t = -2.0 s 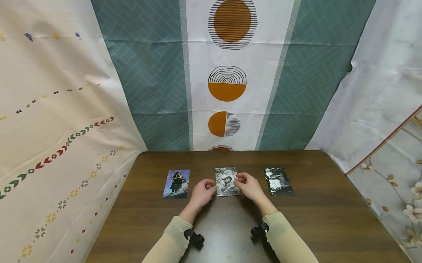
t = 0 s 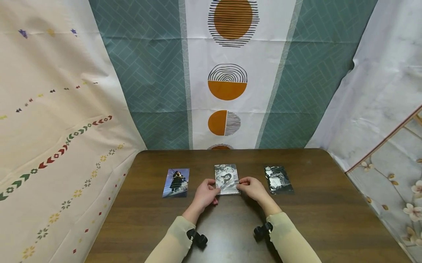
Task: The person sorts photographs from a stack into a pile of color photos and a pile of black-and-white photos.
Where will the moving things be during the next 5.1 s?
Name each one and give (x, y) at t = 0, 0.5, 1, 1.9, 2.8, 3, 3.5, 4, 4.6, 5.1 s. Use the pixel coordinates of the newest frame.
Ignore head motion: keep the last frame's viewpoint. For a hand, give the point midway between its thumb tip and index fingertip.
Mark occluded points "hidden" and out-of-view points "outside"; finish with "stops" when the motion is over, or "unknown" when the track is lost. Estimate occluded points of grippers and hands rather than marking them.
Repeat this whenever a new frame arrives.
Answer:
black-and-white portrait photo: (228, 179) (227, 178) (228, 177) (238, 172) (256, 173) (262, 173) (270, 177) (275, 178) (278, 178) (278, 179)
left hand: (216, 187) (217, 185) (217, 185) (227, 180) (246, 181) (252, 182) (261, 187) (266, 187) (271, 190) (272, 190)
right hand: (237, 185) (237, 184) (236, 185) (247, 181) (265, 182) (271, 182) (281, 185) (285, 186) (288, 188) (288, 188)

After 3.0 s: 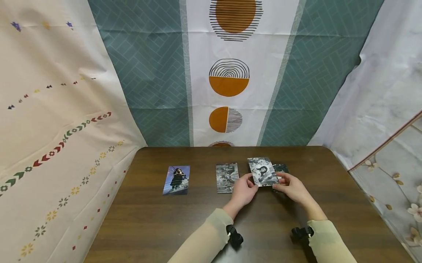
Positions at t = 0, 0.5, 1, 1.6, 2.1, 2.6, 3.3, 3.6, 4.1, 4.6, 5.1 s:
black-and-white portrait photo: (263, 172) (272, 175) (277, 176) (280, 177) stops
left hand: (253, 180) (262, 185) (268, 185) (273, 188) (274, 188) (273, 190) (271, 188) (271, 188) (271, 189) (268, 186) (249, 182)
right hand: (273, 180) (282, 184) (287, 185) (290, 186) (290, 187) (290, 187) (290, 189) (290, 189) (290, 189) (290, 185) (279, 180)

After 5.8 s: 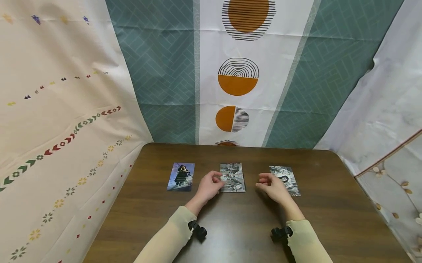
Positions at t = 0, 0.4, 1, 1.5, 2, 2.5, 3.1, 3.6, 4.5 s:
right hand: (256, 181) (245, 183) (241, 184) stops

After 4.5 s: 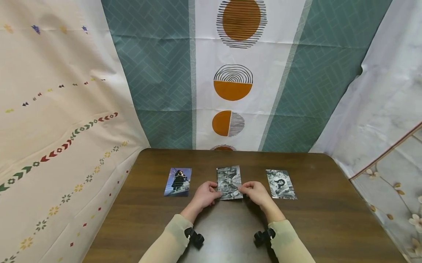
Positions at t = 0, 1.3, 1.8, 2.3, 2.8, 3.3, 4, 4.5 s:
gray textured black-and-white photo: (229, 183) (235, 176) (245, 176) (254, 177) (263, 178) (271, 179) (279, 181) (281, 182)
left hand: (218, 191) (224, 184) (235, 184) (243, 185) (253, 187) (261, 189) (270, 190) (273, 190)
right hand: (238, 189) (244, 185) (255, 186) (262, 188) (272, 189) (280, 190) (289, 191) (291, 193)

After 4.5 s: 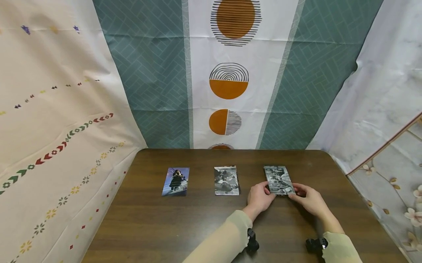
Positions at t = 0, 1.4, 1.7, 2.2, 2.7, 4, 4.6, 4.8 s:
left hand: (271, 188) (269, 190) (270, 190) (269, 190) (253, 186) (211, 185) (214, 189) (214, 189)
right hand: (289, 191) (289, 192) (289, 192) (290, 191) (277, 183) (236, 186) stops

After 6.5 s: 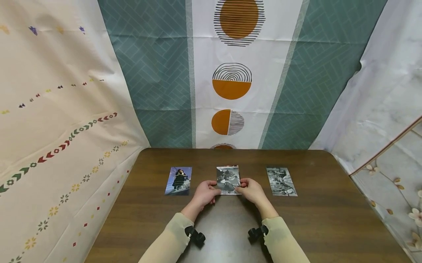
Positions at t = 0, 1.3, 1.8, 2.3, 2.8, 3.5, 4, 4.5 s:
black-and-white photo with dark figures: (228, 180) (228, 176) (231, 171) (238, 171) (245, 172) (259, 175) (269, 177) (274, 180)
left hand: (217, 188) (217, 185) (221, 180) (228, 180) (235, 179) (248, 181) (259, 184) (263, 188)
right hand: (236, 186) (235, 185) (239, 179) (245, 179) (254, 178) (269, 180) (279, 182) (285, 184)

